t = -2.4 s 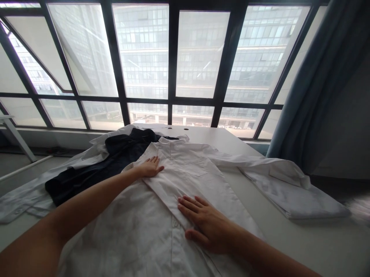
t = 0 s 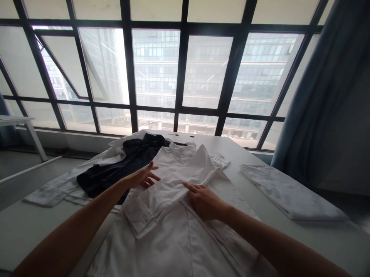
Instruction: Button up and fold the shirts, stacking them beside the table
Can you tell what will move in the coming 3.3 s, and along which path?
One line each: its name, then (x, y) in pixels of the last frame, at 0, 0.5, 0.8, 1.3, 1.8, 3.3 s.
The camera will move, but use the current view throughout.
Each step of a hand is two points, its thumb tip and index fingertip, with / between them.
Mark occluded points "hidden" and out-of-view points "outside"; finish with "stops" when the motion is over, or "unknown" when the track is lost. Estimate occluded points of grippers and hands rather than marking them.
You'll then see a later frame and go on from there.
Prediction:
white long-sleeved button-up shirt: (184, 208) (184, 207) (185, 210) (185, 209) (185, 206) (187, 199)
left hand: (156, 163)/(159, 168) (160, 197)/(167, 191) (154, 209)/(160, 202) (164, 202)/(177, 180) (172, 195)/(168, 191) (186, 194)/(188, 189)
right hand: (192, 200)/(184, 194) (198, 193)/(192, 190) (198, 205)/(196, 208) (197, 194)/(195, 186) (203, 189)/(201, 192) (222, 174)/(219, 175)

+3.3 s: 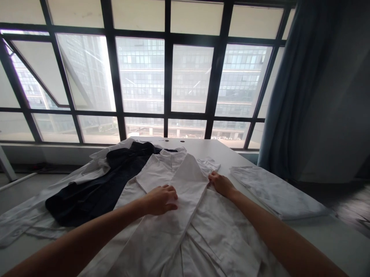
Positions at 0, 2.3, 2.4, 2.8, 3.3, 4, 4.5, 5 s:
white long-sleeved button-up shirt: (179, 212) (185, 202) (183, 204) (185, 204) (184, 205) (184, 205) (183, 204) (182, 208)
right hand: (213, 179)/(211, 181) (218, 179)/(214, 179) (218, 179)/(214, 179) (216, 179)/(208, 175) (215, 180)/(211, 181) (216, 181)/(213, 177) (205, 184)/(205, 178) (205, 185)/(206, 178)

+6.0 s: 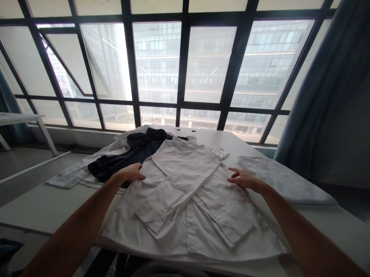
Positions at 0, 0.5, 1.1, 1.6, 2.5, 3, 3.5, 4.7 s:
white long-sleeved button-up shirt: (186, 189) (188, 189) (200, 192) (190, 191) (189, 191) (187, 191) (185, 191) (188, 182)
left hand: (145, 178)/(143, 168) (159, 179)/(165, 171) (186, 193)/(189, 192) (186, 196)/(191, 195) (167, 261)/(168, 250) (177, 194)/(182, 174) (179, 196)/(182, 174) (193, 169)/(189, 168)
right hand: (227, 179)/(227, 170) (228, 187)/(235, 188) (228, 177)/(229, 177) (195, 186)/(193, 186) (194, 188)/(188, 182) (198, 181)/(193, 181) (185, 196)/(182, 179) (182, 220)/(182, 200)

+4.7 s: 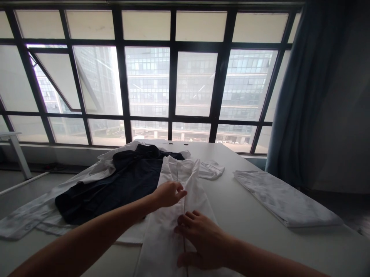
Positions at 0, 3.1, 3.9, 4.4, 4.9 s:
white long-sleeved button-up shirt: (182, 212) (181, 196) (182, 195) (182, 194) (183, 210)
left hand: (187, 193)/(183, 192) (167, 169)/(166, 162) (174, 181)/(174, 176) (178, 180)/(176, 174) (159, 213)/(173, 205)

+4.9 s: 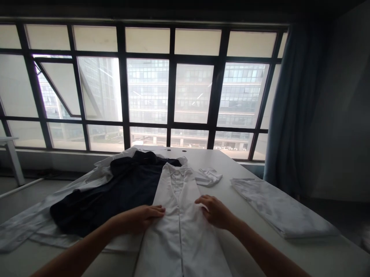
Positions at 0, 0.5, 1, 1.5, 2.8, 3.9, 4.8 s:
white long-sleeved button-up shirt: (179, 219) (181, 225) (194, 236) (180, 211) stops
left hand: (155, 223)/(169, 215) (146, 244)/(165, 220) (162, 211)/(163, 219) (161, 201)/(153, 208) (154, 234)/(158, 214) (180, 234)/(181, 214) (181, 244)/(184, 221)
right hand: (204, 211)/(194, 206) (214, 245)/(197, 210) (202, 208)/(206, 218) (199, 207)/(206, 216) (210, 228)/(206, 206) (179, 228)/(179, 208) (185, 219)/(187, 205)

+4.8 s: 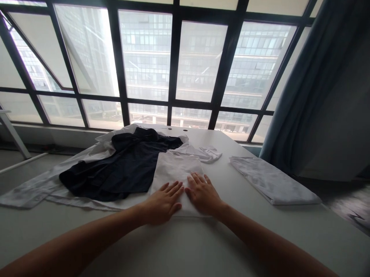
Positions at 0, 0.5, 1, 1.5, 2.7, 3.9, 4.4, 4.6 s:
white long-sleeved button-up shirt: (180, 182) (180, 184) (179, 185) (178, 185) (180, 183) (188, 205) (204, 215) (205, 215)
left hand: (183, 206)/(185, 189) (171, 192)/(173, 178) unknown
right hand: (186, 188)/(188, 177) (184, 189)/(184, 173) (186, 188)/(186, 173) (188, 195)/(182, 184) (170, 215)/(162, 192) (216, 198)/(211, 198) (202, 179)/(203, 175) (197, 179)/(197, 171)

